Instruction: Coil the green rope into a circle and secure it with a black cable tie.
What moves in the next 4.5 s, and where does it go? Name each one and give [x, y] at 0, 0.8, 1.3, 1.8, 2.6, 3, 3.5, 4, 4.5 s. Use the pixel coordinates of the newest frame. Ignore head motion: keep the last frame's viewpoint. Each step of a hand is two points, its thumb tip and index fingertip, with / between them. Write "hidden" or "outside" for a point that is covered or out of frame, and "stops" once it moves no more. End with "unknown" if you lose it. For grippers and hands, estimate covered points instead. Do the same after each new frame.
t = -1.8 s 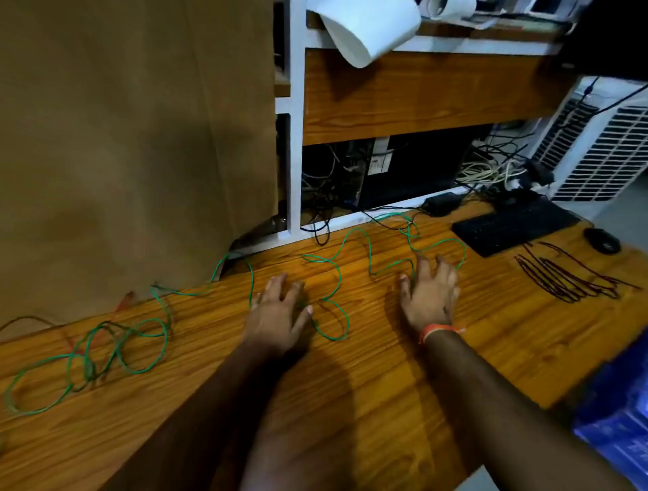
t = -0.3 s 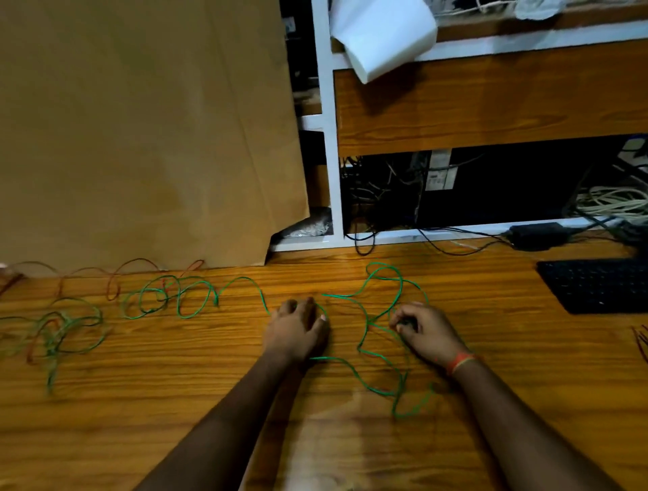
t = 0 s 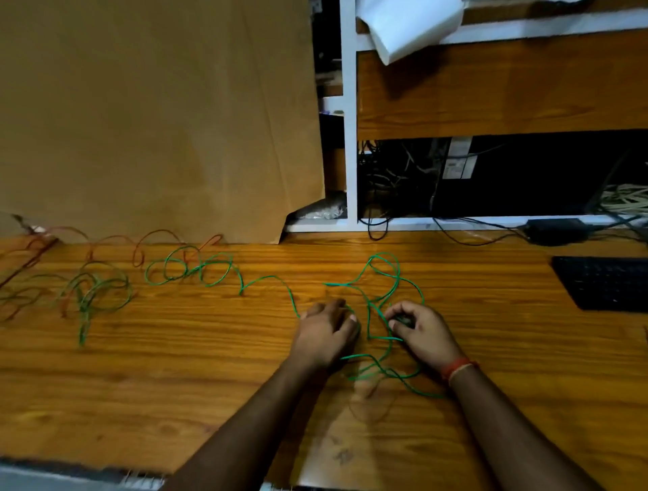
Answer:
green rope: [371, 324] outside outside outside outside outside outside outside outside
left hand: [354, 317]/[341, 306] outside outside outside outside outside outside outside outside
right hand: [392, 326]/[387, 322] outside outside outside outside outside outside outside outside

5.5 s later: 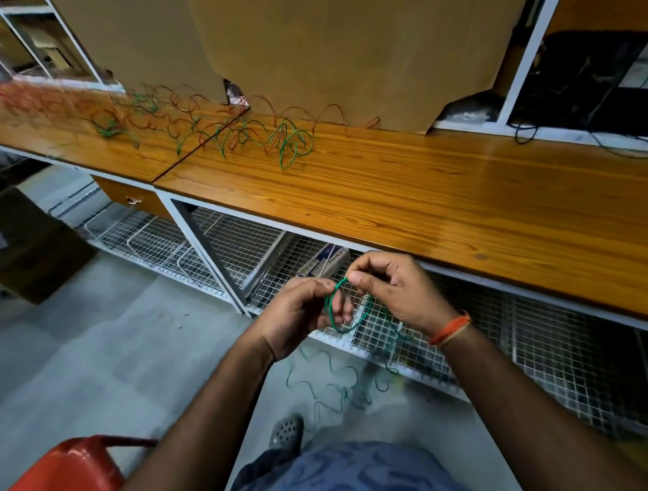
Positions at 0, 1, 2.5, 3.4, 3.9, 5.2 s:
green rope: [344, 306] [262, 256] [299, 249] [281, 265] [265, 241] [281, 267]
left hand: [332, 289]/[339, 308] [256, 239]/[253, 250] [292, 233]/[291, 243] [272, 238]/[262, 246] [241, 222]/[229, 223] [269, 238]/[280, 260]
right hand: [351, 277]/[348, 281] [279, 244]/[274, 246] [310, 231]/[305, 220] [294, 249]/[290, 263] [348, 296]/[342, 289] [302, 248]/[297, 268]

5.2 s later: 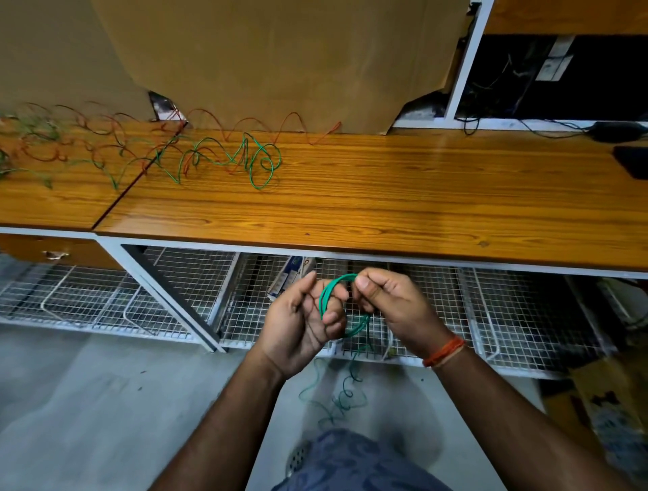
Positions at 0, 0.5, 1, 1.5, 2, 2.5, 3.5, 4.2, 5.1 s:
green rope: [342, 304] [351, 296] [340, 271] [325, 260] [355, 270] [356, 279] [360, 287] [311, 261] [343, 274]
left hand: [318, 275]/[349, 298] [334, 273]/[341, 281] [313, 254]/[319, 255] [297, 243]/[304, 243] [346, 250]/[356, 266] [343, 253]/[353, 271] [342, 259]/[347, 269] [282, 244]/[291, 249] [324, 249]/[336, 273]
right hand: [357, 277]/[356, 300] [360, 281]/[348, 288] [376, 302]/[374, 297] [414, 297]/[409, 293] [366, 262]/[359, 256] [364, 249]/[359, 253] [374, 252]/[366, 280] [399, 302]/[391, 299] [352, 250]/[342, 246]

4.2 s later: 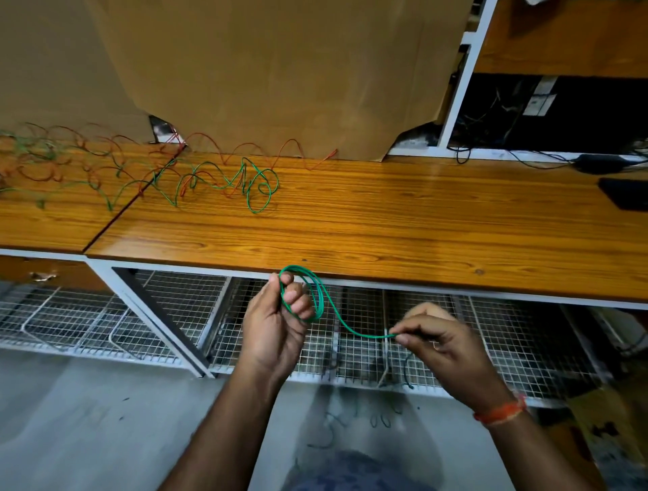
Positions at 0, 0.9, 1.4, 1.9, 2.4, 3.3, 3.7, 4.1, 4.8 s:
green rope: [309, 293] [342, 308] [351, 307] [352, 311] [283, 287] [334, 311] [318, 314] [294, 313] [236, 276]
left hand: [279, 274]/[288, 281] [323, 282]/[335, 307] [319, 275]/[356, 306] [332, 285]/[334, 302] [250, 273]/[253, 280] [309, 286]/[317, 306] [292, 287]/[318, 306] [278, 283]/[276, 300] [205, 253]/[196, 263]
right hand: [397, 335]/[390, 332] [351, 283]/[340, 277] [363, 266]/[355, 297] [363, 276]/[353, 305] [390, 335]/[386, 333] [335, 277]/[324, 290] [329, 274]/[325, 302] [312, 286]/[303, 307] [346, 319]/[344, 313]

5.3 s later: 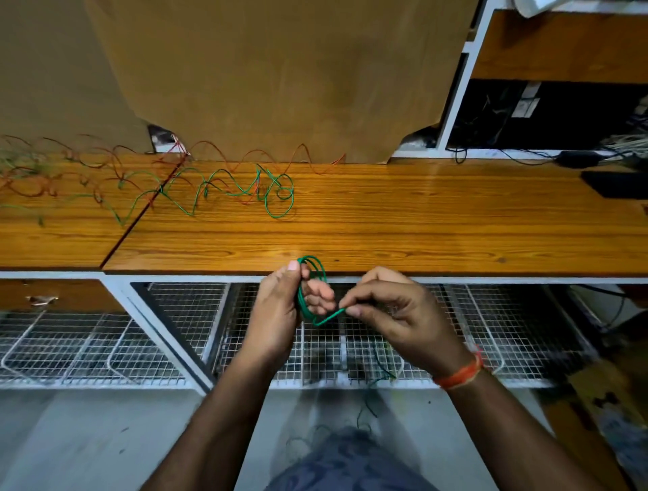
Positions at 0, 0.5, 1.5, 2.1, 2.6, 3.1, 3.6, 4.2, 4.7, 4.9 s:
green rope: [314, 291] [331, 306] [371, 312] [362, 329] [379, 326] [374, 326] [390, 320] [392, 330] [316, 309] [323, 310]
left hand: [295, 261]/[310, 275] [315, 272]/[323, 297] [356, 286]/[374, 310] [328, 308]/[350, 328] [354, 298]/[373, 324] [350, 294]/[363, 318] [377, 290]/[390, 321] [375, 305]/[395, 324] [288, 288]/[297, 300] [288, 287]/[303, 299]
right hand: [350, 307]/[342, 303] [328, 275]/[325, 263] [408, 339]/[401, 345] [461, 359]/[459, 355] [397, 326]/[393, 325] [370, 292]/[362, 286] [407, 273]/[382, 312] [409, 280]/[394, 318] [425, 330]/[424, 325] [419, 338]/[411, 338]

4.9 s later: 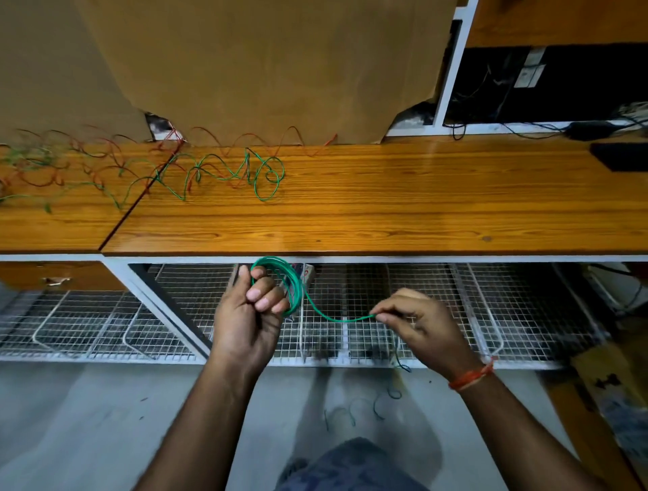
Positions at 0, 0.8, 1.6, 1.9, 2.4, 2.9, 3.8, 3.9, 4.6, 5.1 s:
green rope: [282, 285] [318, 314] [331, 311] [337, 317] [292, 295] [298, 292] [302, 302] [301, 301] [280, 299] [283, 290]
left hand: [248, 264]/[258, 274] [300, 283]/[316, 313] [312, 284]/[347, 304] [317, 284]/[323, 304] [260, 271]/[265, 286] [266, 268]/[272, 289] [268, 272]/[273, 294] [270, 272]/[274, 294] [255, 274]/[268, 287] [271, 273]/[287, 303]
right hand: [379, 313]/[372, 313] [321, 282]/[316, 265] [347, 268]/[345, 296] [345, 278]/[343, 304] [392, 344]/[390, 351] [352, 389]/[355, 403] [351, 360]/[354, 357] [338, 355]/[332, 340] [327, 333]/[325, 334] [301, 283]/[294, 273]

